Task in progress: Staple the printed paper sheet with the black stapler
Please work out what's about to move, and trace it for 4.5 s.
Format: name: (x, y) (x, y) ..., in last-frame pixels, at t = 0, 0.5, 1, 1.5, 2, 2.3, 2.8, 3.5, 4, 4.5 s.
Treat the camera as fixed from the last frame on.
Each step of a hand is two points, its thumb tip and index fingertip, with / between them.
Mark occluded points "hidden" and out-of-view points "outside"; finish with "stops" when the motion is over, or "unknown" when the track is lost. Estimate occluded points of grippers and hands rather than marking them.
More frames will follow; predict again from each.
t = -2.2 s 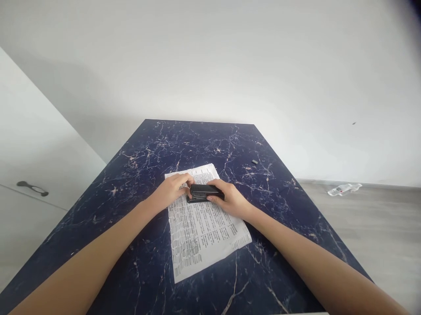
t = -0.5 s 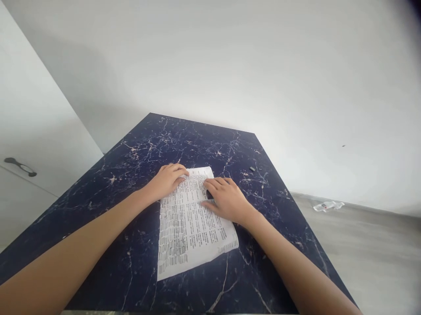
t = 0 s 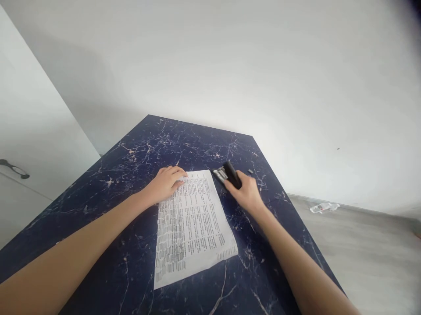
black stapler with orange button: (229, 178) (214, 205) (252, 207) (212, 197) (161, 188) (164, 190) (202, 200) (203, 194) (205, 192) (204, 189)
printed paper sheet: (192, 226) (221, 230) (255, 225) (213, 218) (161, 211) (162, 213) (199, 223) (202, 220) stops
small strip of staples: (251, 171) (251, 171) (251, 170) hidden hidden hidden (169, 152) stops
left hand: (182, 181)/(189, 179) (169, 171)/(180, 174) (168, 170)/(178, 173) (148, 162)/(161, 160) (125, 156)/(137, 152) (131, 157)/(143, 155) (185, 198)/(190, 190) (188, 205)/(190, 187) (159, 152)/(182, 158) (174, 161)/(190, 168)
right hand: (226, 181)/(229, 181) (218, 212)/(213, 200) (248, 179)/(251, 169) (196, 171)/(206, 159) (150, 162)/(157, 149) (159, 177)/(147, 171) (205, 179)/(201, 180) (217, 191)/(205, 185) (210, 197)/(205, 184) (216, 200)/(204, 193)

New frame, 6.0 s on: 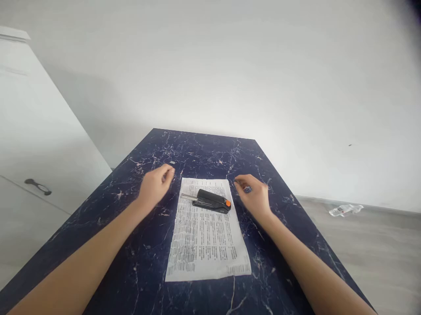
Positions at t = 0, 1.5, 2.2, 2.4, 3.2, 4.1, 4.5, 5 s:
black stapler with orange button: (212, 201) (212, 201) (212, 202) (212, 202) (210, 201) (208, 201) (244, 184) (241, 195)
printed paper sheet: (207, 228) (207, 228) (207, 228) (207, 228) (207, 228) (207, 228) (210, 227) (204, 220)
small strip of staples: (172, 163) (193, 193) hidden hidden hidden hidden hidden hidden
small strip of staples: (236, 181) (247, 179) stops
left hand: (174, 173)/(175, 175) (193, 198)/(196, 192) (194, 201)/(194, 196) (194, 202)/(194, 196) (182, 197)/(187, 197) (194, 196)/(198, 195) (191, 192)/(193, 184) (187, 187)/(190, 181)
right hand: (238, 184)/(235, 181) (255, 179)/(250, 181) (254, 180)/(249, 181) (254, 180)/(249, 181) (209, 205)/(206, 195) (207, 206)/(205, 196) (241, 184)/(242, 179) (236, 200)/(233, 194)

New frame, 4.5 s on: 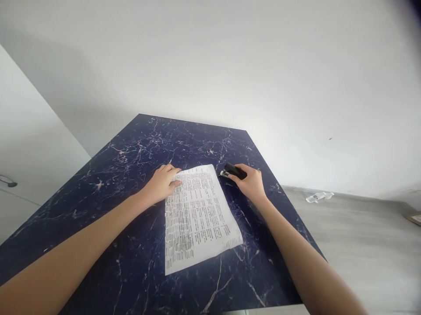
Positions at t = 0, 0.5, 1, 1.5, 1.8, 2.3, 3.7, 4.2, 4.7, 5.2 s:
black stapler with orange button: (234, 173) (231, 184) (221, 186) (229, 184) (234, 183) (187, 194) (182, 192) (156, 186) (193, 200) (200, 197)
printed paper sheet: (199, 216) (193, 209) (192, 214) (193, 214) (192, 214) (191, 217) (174, 206) (143, 204) (183, 215) (194, 215)
left hand: (180, 181)/(182, 173) (176, 176)/(179, 171) (177, 178)/(180, 170) (178, 178)/(179, 171) (176, 177)/(178, 170) (175, 171)/(174, 162) (115, 148)/(125, 148) (113, 148)/(122, 149) (164, 163)/(171, 167) (186, 209)/(192, 184)
right hand: (231, 173)/(232, 168) (226, 189)/(223, 183) (217, 179)/(210, 175) (209, 183)/(211, 183) (230, 185)/(232, 181) (187, 196)/(187, 194) (159, 167)/(169, 153) (148, 165)/(139, 158) (188, 190)/(177, 181) (204, 205)/(204, 200)

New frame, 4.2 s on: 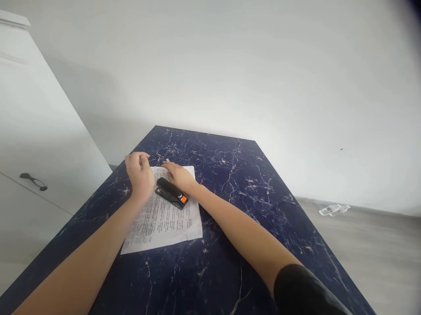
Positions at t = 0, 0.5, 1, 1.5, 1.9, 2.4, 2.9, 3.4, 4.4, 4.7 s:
black stapler with orange button: (172, 193) (208, 208) (215, 205) (215, 199) (216, 197) (217, 191) (218, 197) stops
printed paper sheet: (166, 210) (206, 221) (227, 221) stops
small strip of staples: (170, 160) (170, 160) (170, 160) (170, 160) (170, 160) (170, 160) (170, 160) (170, 160) (170, 167) (170, 169)
left hand: (143, 158)/(150, 159) (188, 172)/(193, 176) (205, 216)/(209, 192) (205, 216)/(209, 189) (204, 214)/(207, 187) (198, 178)/(203, 178) (194, 173)/(190, 171) (218, 214)/(220, 211) (171, 170)/(171, 161) (167, 170)/(170, 170)
right hand: (169, 173)/(160, 166) (205, 198)/(195, 189) (222, 213)/(222, 208) (234, 195)/(219, 189) (230, 194)/(218, 188) (225, 202)/(213, 197) (222, 201)/(220, 195) (217, 214)/(210, 211) (252, 178)/(251, 175) (252, 179)/(251, 177)

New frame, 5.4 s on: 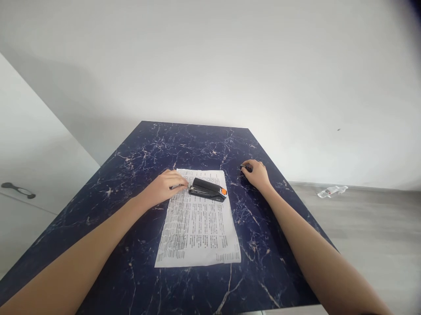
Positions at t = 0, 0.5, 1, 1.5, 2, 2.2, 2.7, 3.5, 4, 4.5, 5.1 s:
black stapler with orange button: (208, 190) (208, 190) (204, 192) (202, 192) (204, 191) (208, 186) (235, 179) (228, 188) (234, 181) (240, 176) (199, 200)
printed paper sheet: (199, 216) (199, 216) (199, 216) (199, 216) (199, 216) (199, 216) (195, 217) (195, 216) (194, 219) (194, 219) (194, 224)
left hand: (186, 187)/(189, 188) (179, 186)/(185, 186) (189, 190)/(191, 189) (191, 184)/(193, 187) (192, 191)/(193, 186) (188, 179)/(189, 172) (181, 179)/(180, 175) (181, 178)/(179, 174) (180, 179)/(180, 174) (181, 180)/(181, 175) (181, 179)/(185, 171)
right hand: (244, 168)/(243, 166) (246, 160)/(245, 159) (199, 195)/(198, 189) (199, 197)/(197, 189) (199, 196)/(200, 190) (203, 191)/(206, 184) (231, 182)/(229, 176) (227, 171)/(218, 173) (214, 181)/(215, 183) (239, 178)/(242, 177) (200, 206)/(201, 204)

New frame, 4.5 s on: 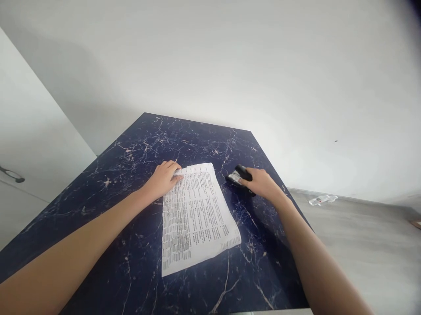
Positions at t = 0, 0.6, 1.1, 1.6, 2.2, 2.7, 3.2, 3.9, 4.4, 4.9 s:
black stapler with orange button: (241, 178) (198, 198) (251, 220) (251, 219) (160, 195) (168, 198) (202, 196) (201, 191) (203, 191) (208, 186)
printed paper sheet: (197, 217) (196, 222) (242, 235) (245, 234) (150, 221) (156, 219) (194, 212) stops
left hand: (183, 176)/(183, 172) (183, 175)/(187, 167) (176, 168)/(181, 170) (170, 163)/(177, 166) (116, 153)/(128, 149) (133, 154)/(144, 155) (174, 177)/(184, 182) (192, 204)/(194, 185) (191, 205)/(195, 186) (177, 161)/(188, 167)
right hand: (241, 180)/(244, 179) (201, 204)/(203, 202) (252, 212)/(250, 210) (222, 180)/(231, 166) (140, 165)/(153, 151) (158, 180)/(148, 170) (199, 170)/(193, 163) (210, 195)/(205, 184) (220, 190)/(208, 178) (219, 196)/(208, 190)

